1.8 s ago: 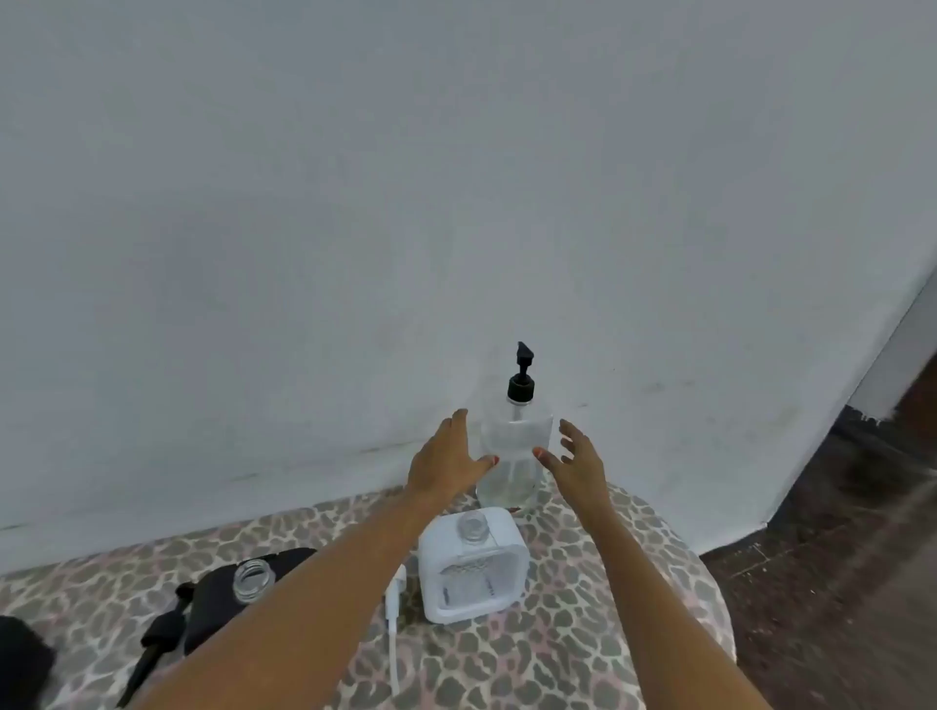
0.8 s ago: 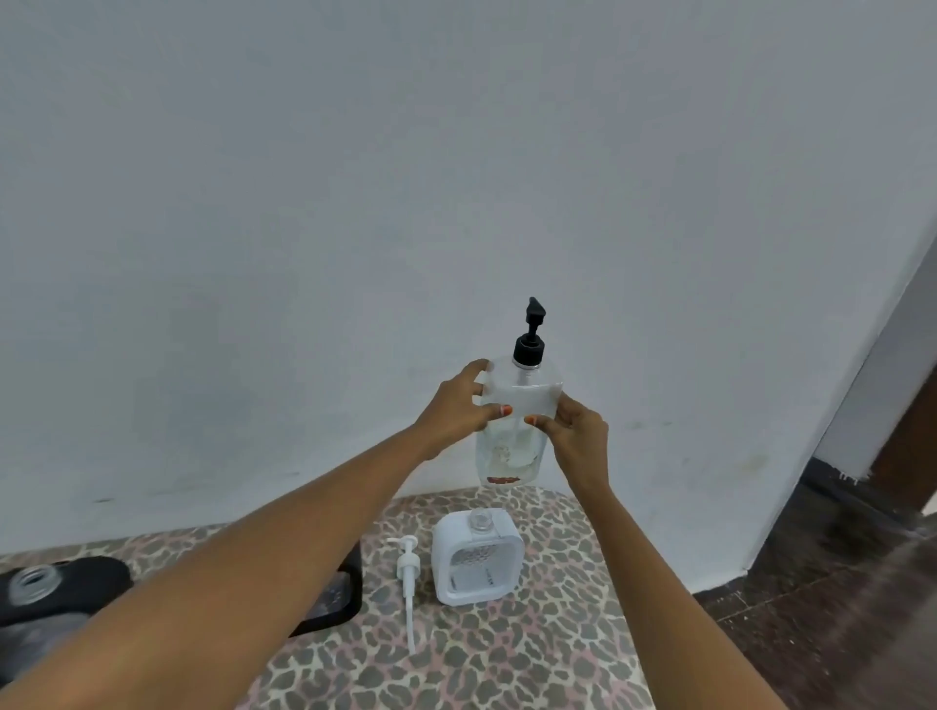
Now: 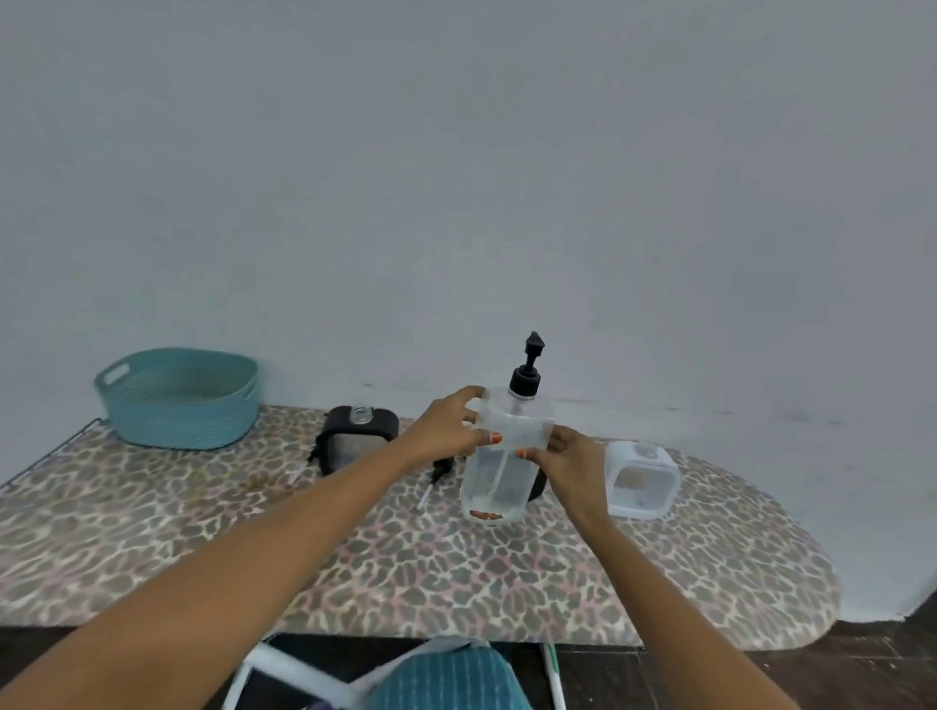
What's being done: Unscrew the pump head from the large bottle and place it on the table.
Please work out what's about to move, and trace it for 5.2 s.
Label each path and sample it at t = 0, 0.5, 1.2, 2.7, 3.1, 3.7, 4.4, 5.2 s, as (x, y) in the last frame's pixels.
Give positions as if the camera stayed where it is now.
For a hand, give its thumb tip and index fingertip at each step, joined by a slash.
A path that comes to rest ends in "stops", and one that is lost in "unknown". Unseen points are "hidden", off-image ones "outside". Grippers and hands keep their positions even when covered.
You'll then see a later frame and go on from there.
large clear bottle: (505, 460) (480, 502) stops
black pump head with long tube: (524, 379) (494, 429) (492, 428) (489, 421) stops
left hand: (500, 435)/(491, 393) (469, 485)/(465, 436) (503, 467)/(492, 421) (498, 470)/(483, 430) stops
right hand: (522, 450)/(528, 430) (492, 499)/(509, 474) (467, 432)/(489, 423) (474, 435)/(494, 408) (471, 429)/(496, 407) (478, 429)/(489, 401) stops

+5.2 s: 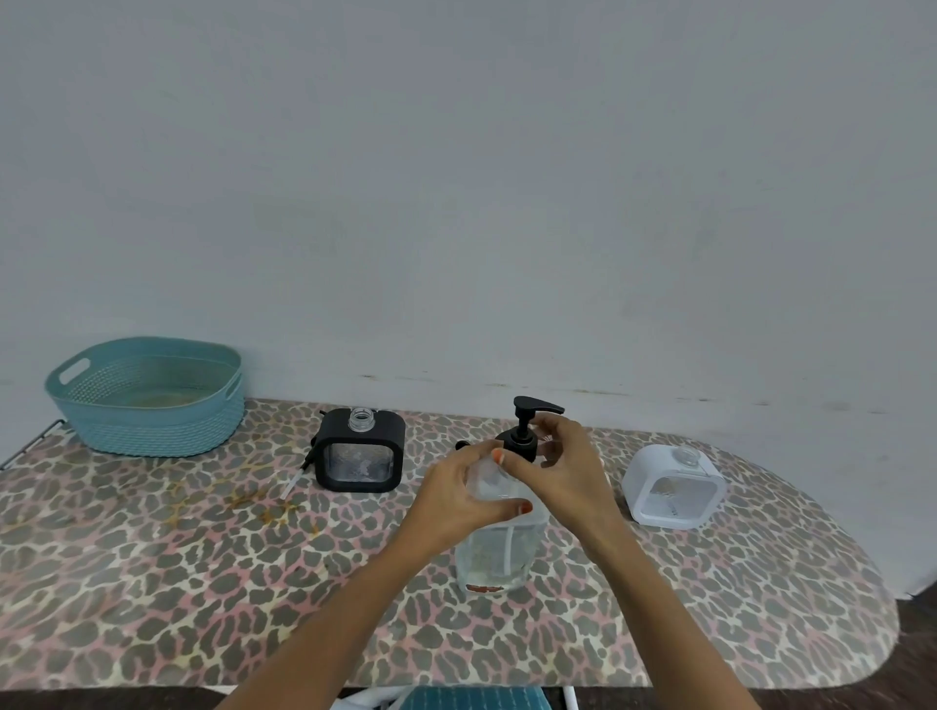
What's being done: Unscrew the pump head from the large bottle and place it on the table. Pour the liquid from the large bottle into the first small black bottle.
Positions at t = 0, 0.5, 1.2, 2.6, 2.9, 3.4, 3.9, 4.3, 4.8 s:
black pump head with long tube: (520, 439) (520, 437) (671, 315) (740, 586) (718, 591) (711, 603) (714, 620) stops
left hand: (533, 506)/(513, 445) (535, 509)/(507, 445) (532, 510)/(510, 445) (522, 509)/(500, 438) (518, 508)/(500, 440) (520, 508)/(504, 441) (522, 509)/(508, 444) (524, 510)/(506, 442) (502, 502)/(474, 425)
right hand: (498, 449)/(524, 414) (499, 445)/(519, 422) (647, 315)/(662, 300) (732, 568)/(735, 601) (707, 564)/(719, 607) (713, 566)/(720, 619) (703, 595)/(716, 646) (602, 516)/(608, 498) (485, 546)/(507, 471)

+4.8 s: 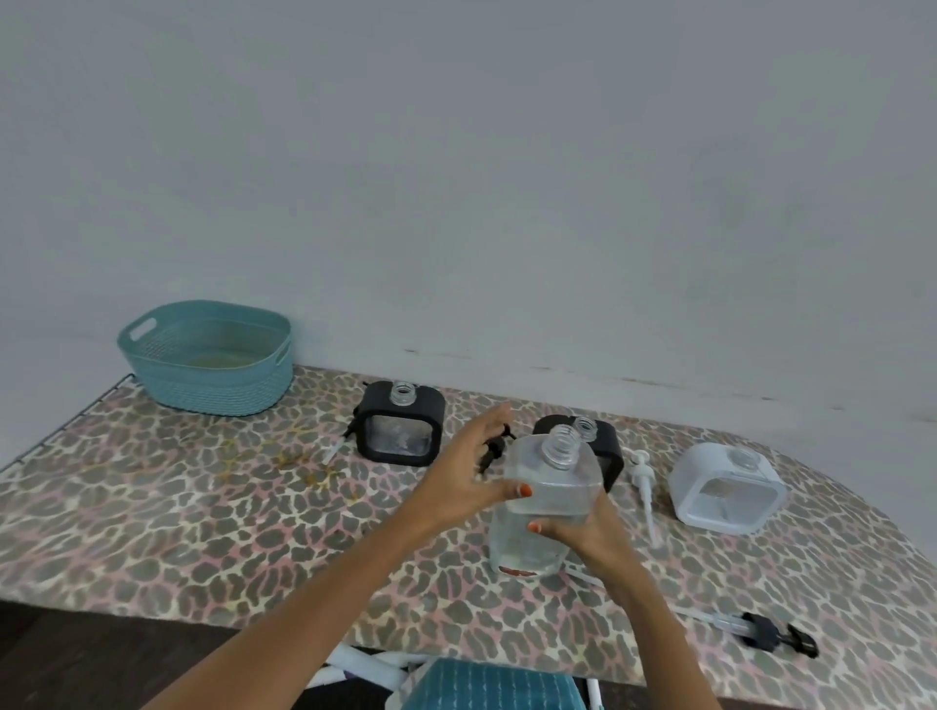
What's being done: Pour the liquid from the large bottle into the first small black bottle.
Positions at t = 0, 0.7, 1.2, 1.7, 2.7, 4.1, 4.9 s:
large clear bottle: (545, 505) (542, 498) (535, 505) (502, 434) (479, 411) (494, 405) (505, 401)
small black square bottle: (400, 425) (401, 421) (386, 431) (349, 478) (338, 501) (357, 505) (362, 509)
left hand: (542, 490)/(515, 408) (399, 431)/(385, 386) (391, 433)/(370, 390) (362, 469)/(348, 413) (356, 497)/(345, 437) (369, 502)/(361, 446) (376, 506)/(365, 450)
right hand: (520, 531)/(546, 458) (527, 541)/(537, 482) (504, 524)/(530, 487) (470, 465)/(514, 397) (461, 441)/(466, 381) (490, 439)/(475, 380) (507, 435)/(486, 375)

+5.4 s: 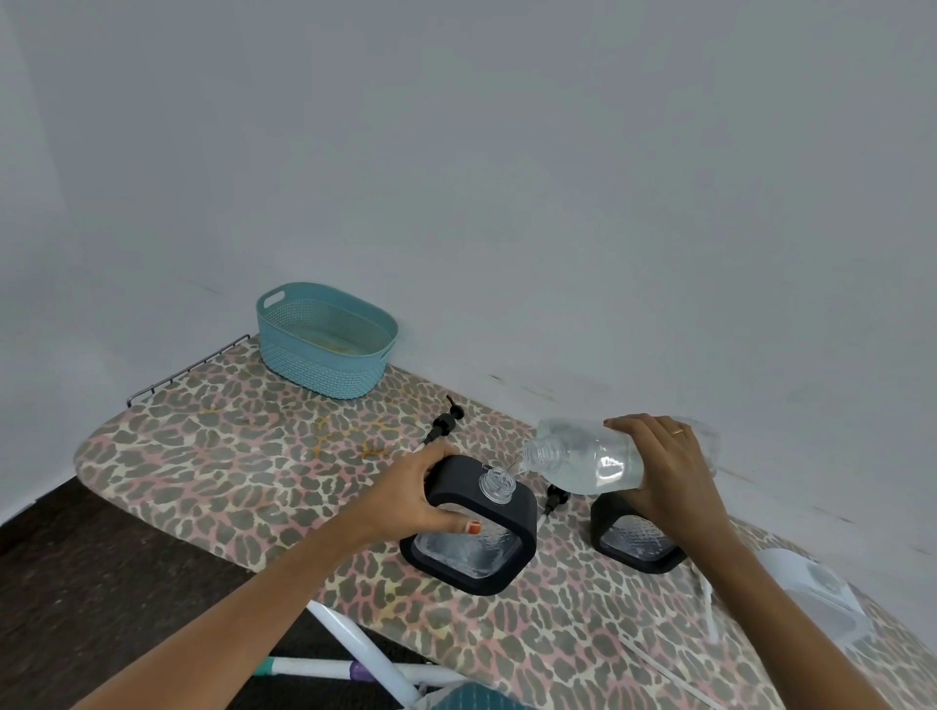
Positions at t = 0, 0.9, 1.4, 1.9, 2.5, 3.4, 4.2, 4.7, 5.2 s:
large clear bottle: (615, 457) (617, 454) (618, 454) (620, 454) (622, 455) (619, 457) (597, 476) (610, 491) hidden
small black square bottle: (471, 526) (470, 531) (470, 533) (472, 533) (475, 535) (476, 534) (477, 522) (477, 467) hidden
left hand: (483, 526)/(473, 468) (477, 530)/(471, 477) (476, 532)/(467, 480) (481, 533)/(468, 479) (484, 535)/(472, 480) (484, 535)/(477, 482) (485, 523)/(474, 472) (476, 469)/(473, 427) unknown
right hand: (605, 487)/(608, 427) (601, 484)/(608, 424) (607, 489)/(609, 425) (609, 489)/(611, 424) (612, 484)/(613, 424) (607, 491)/(609, 427) (578, 506)/(609, 455) (582, 515)/(619, 467) unknown

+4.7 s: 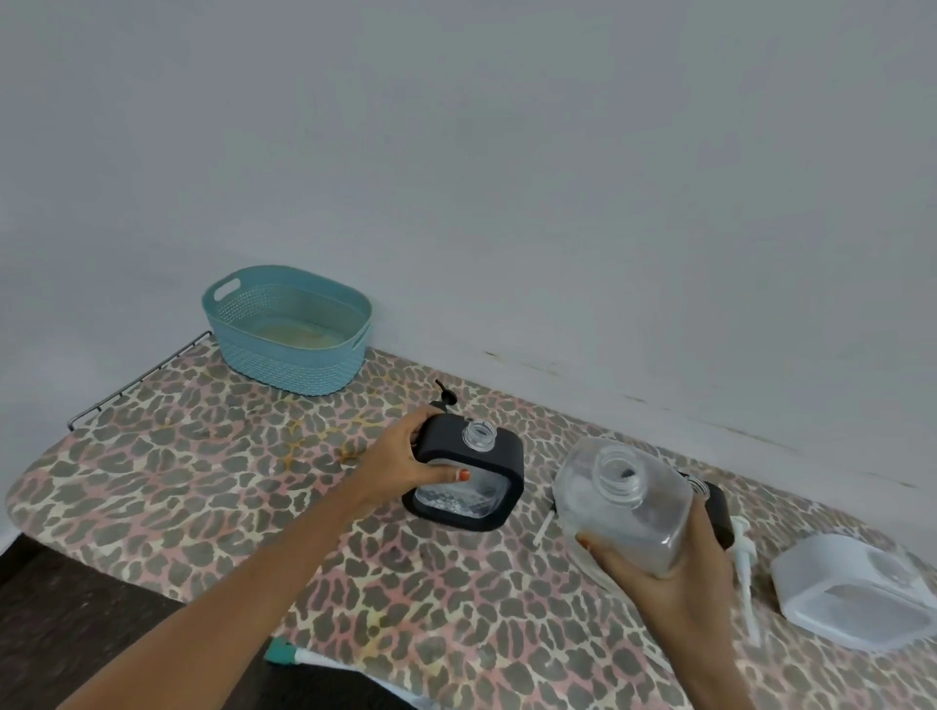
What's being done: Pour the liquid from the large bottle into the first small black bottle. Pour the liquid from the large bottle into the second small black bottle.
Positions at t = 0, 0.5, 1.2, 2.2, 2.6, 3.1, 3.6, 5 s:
large clear bottle: (622, 512) hidden hidden hidden hidden hidden (737, 636) (673, 525)
small black square bottle: (466, 473) hidden hidden (464, 443) stops
small black square bottle: (713, 512) (713, 512) (713, 512) hidden hidden hidden (535, 515) (517, 600)

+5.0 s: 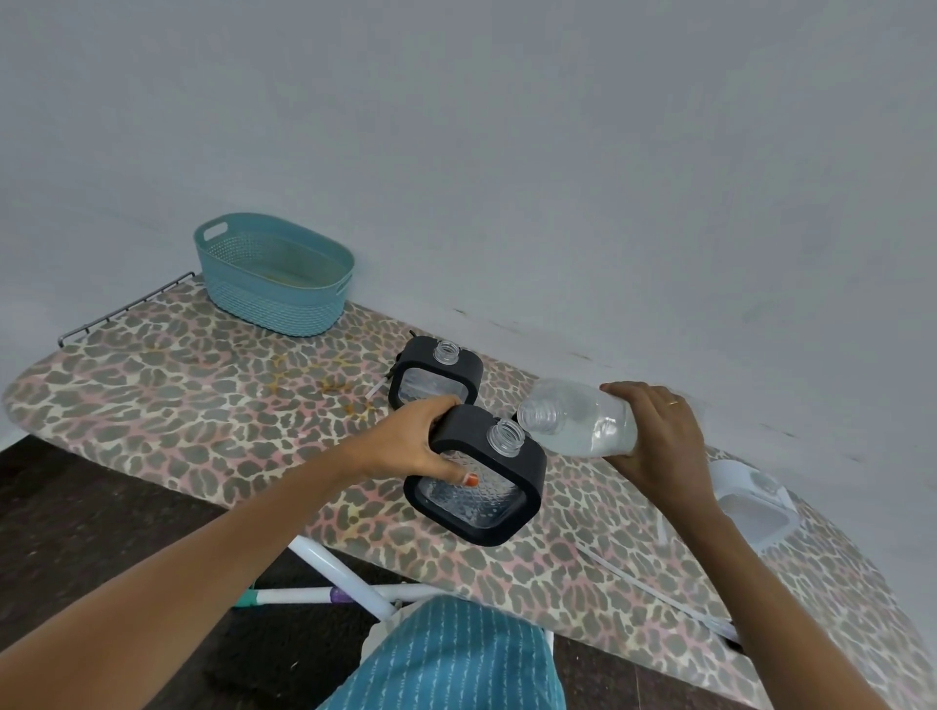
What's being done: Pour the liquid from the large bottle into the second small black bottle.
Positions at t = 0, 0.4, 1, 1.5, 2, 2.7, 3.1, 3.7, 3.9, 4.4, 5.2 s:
large clear bottle: (600, 420) (611, 422) (618, 423) (626, 423) (632, 422) (640, 423) (642, 425) (644, 426) (647, 426) (649, 425) (654, 424)
small black square bottle: (477, 476) (476, 478) (478, 480) (483, 482) (487, 482) (493, 485) (494, 487) (496, 489) (497, 491) stops
left hand: (480, 480)/(476, 427) (481, 482)/(475, 431) (482, 483)/(476, 433) (487, 486)/(480, 437) (491, 486)/(482, 438) (496, 487)/(497, 440) (497, 492)/(497, 443) (501, 494)/(496, 447) stops
right hand: (578, 434)/(603, 392) (591, 446)/(609, 395) (599, 445)/(614, 394) (610, 450)/(621, 392) (617, 446)/(629, 389) (631, 445)/(636, 389) (633, 451)/(638, 391) (638, 453)/(641, 396) (641, 449)/(643, 393) (643, 456)/(642, 393) (652, 450)/(648, 389)

